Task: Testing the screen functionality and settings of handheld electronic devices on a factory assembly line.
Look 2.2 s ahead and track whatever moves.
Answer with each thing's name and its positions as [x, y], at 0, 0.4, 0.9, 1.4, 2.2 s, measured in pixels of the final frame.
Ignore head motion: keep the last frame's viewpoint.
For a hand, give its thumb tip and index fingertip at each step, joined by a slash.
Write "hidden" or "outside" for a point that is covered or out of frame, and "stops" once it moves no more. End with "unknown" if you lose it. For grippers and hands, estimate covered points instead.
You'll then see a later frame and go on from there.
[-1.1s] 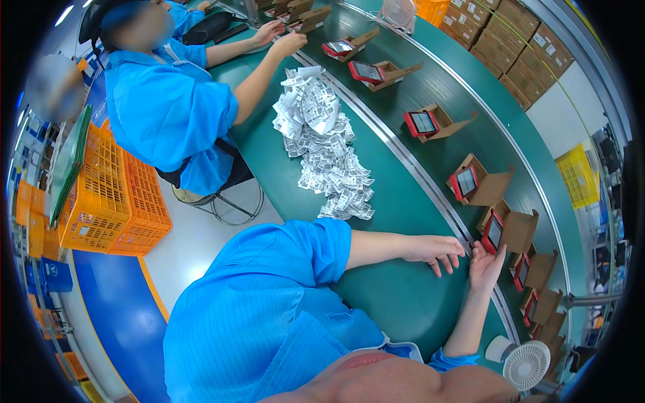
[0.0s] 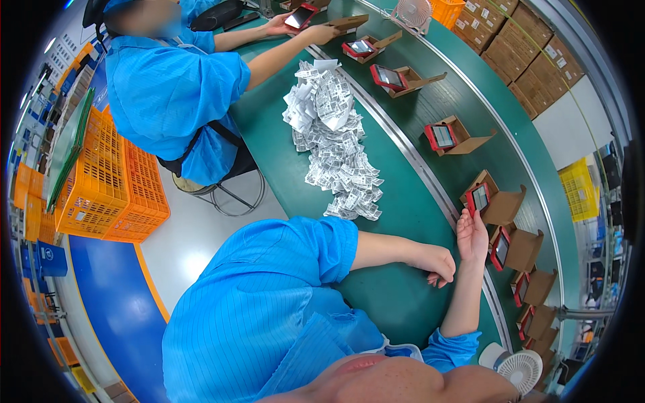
red handheld touchscreen terminal: [478, 198] [489, 212] [468, 247] [466, 258] [464, 261]
left hand: [454, 279]/[443, 286] [459, 269]/[457, 276] [461, 229]/[471, 236] [440, 267]/[464, 247] [440, 270]/[462, 247]
right hand: [482, 209]/[474, 206] [496, 238]/[486, 238] [452, 272]/[457, 264] [457, 270]/[460, 255] [460, 265]/[455, 259]

